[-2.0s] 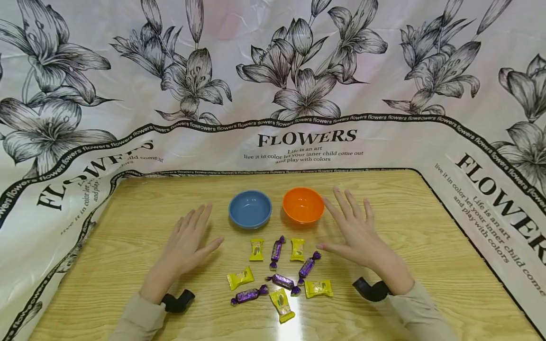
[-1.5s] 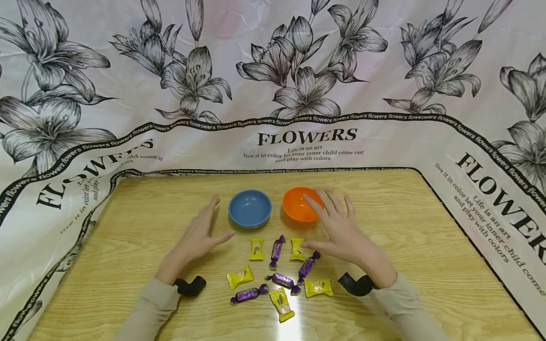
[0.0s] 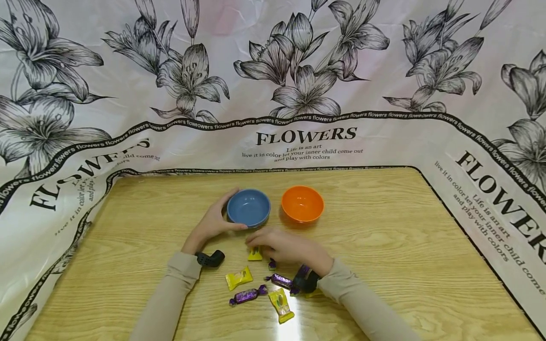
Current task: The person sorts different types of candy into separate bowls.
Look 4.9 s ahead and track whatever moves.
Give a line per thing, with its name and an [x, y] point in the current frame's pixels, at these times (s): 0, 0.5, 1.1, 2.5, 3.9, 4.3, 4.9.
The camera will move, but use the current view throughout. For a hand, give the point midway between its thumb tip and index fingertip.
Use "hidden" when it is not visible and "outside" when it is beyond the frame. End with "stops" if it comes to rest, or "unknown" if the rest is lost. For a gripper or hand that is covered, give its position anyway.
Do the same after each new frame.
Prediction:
yellow wrapped candy: [255, 252] [253, 255] [255, 257] [246, 209] stops
right hand: [259, 247] [261, 253] [264, 255] [254, 209] [248, 222] [249, 241] [248, 255]

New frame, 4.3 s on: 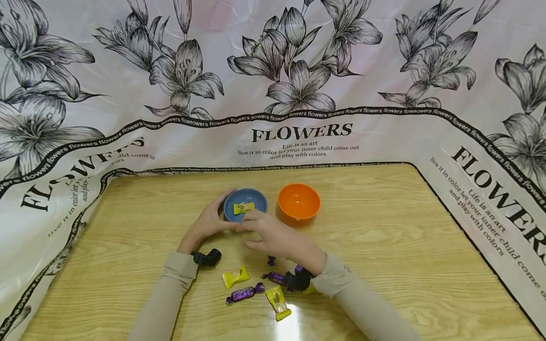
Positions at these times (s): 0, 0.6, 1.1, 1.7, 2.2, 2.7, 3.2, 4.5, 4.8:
yellow wrapped candy: [235, 277] [235, 277] [235, 277] [234, 277] [233, 278] [234, 278] [233, 269] [242, 217] [244, 218]
right hand: [244, 238] [243, 251] [240, 261] [241, 280] [242, 276] [244, 275] [245, 266] [250, 218] [254, 219]

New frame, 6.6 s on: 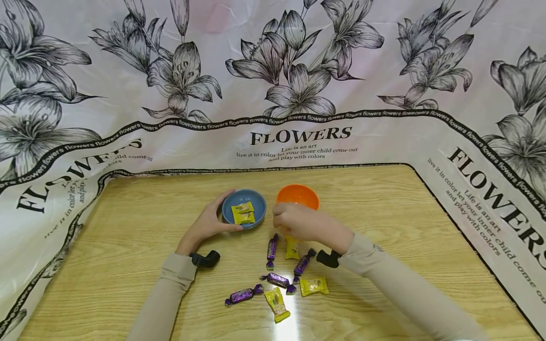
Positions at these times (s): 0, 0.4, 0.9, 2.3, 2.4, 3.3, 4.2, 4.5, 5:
yellow wrapped candy: [292, 248] [290, 255] [286, 256] [255, 212] [249, 210] [238, 209] stops
right hand: [289, 228] [296, 246] [290, 249] [263, 213] [259, 211] [251, 207] [241, 220] [248, 231] [263, 263]

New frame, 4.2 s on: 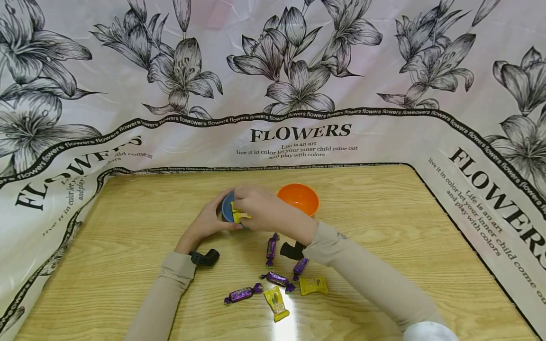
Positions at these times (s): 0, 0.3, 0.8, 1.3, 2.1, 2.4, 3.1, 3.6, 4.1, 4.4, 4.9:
yellow wrapped candy: [276, 303] [276, 303] [276, 303] [276, 303] [278, 313] [275, 316] [269, 322] [267, 323] [257, 296] [252, 270] [244, 220]
right hand: [243, 215] [250, 225] [266, 257] [277, 294] [277, 300] [276, 302] [277, 307] [272, 312] [265, 294] [260, 268] [250, 223]

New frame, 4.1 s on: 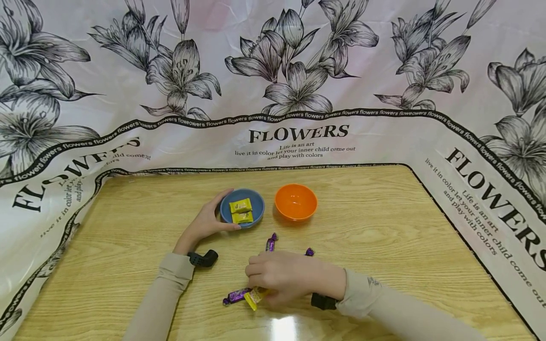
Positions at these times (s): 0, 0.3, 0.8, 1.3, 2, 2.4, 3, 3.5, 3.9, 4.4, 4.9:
yellow wrapped candy: [256, 296] [250, 270] [242, 221] [240, 216] stops
right hand: [264, 294] [259, 268] [248, 223] [246, 214] [244, 216] [251, 216] [283, 224] [317, 256] [323, 280] stops

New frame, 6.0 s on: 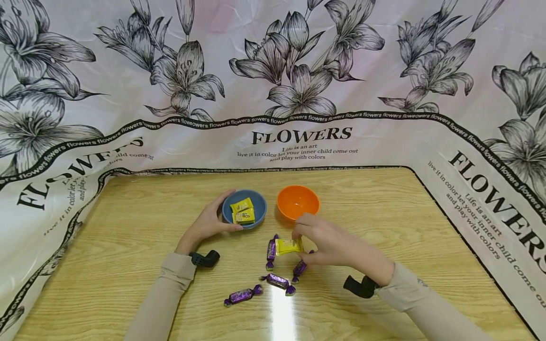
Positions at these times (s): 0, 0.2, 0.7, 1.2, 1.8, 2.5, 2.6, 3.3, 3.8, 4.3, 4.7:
yellow wrapped candy: [289, 245] [278, 231] [250, 203] [242, 205] stops
purple wrapped candy: [271, 251] [271, 251] [271, 251] [271, 251] [271, 251] [271, 251] [271, 251] [271, 251] [272, 253] [273, 258] [279, 261]
left hand: [243, 207] [244, 207] [243, 207] [243, 207] [243, 207] [242, 207] [243, 207] [243, 207] [247, 199] [279, 196] [293, 200]
right hand: [302, 247] [290, 233] [262, 206] [253, 208] [249, 208] [254, 211] [257, 215] [276, 243] [280, 248] [280, 253] [287, 258]

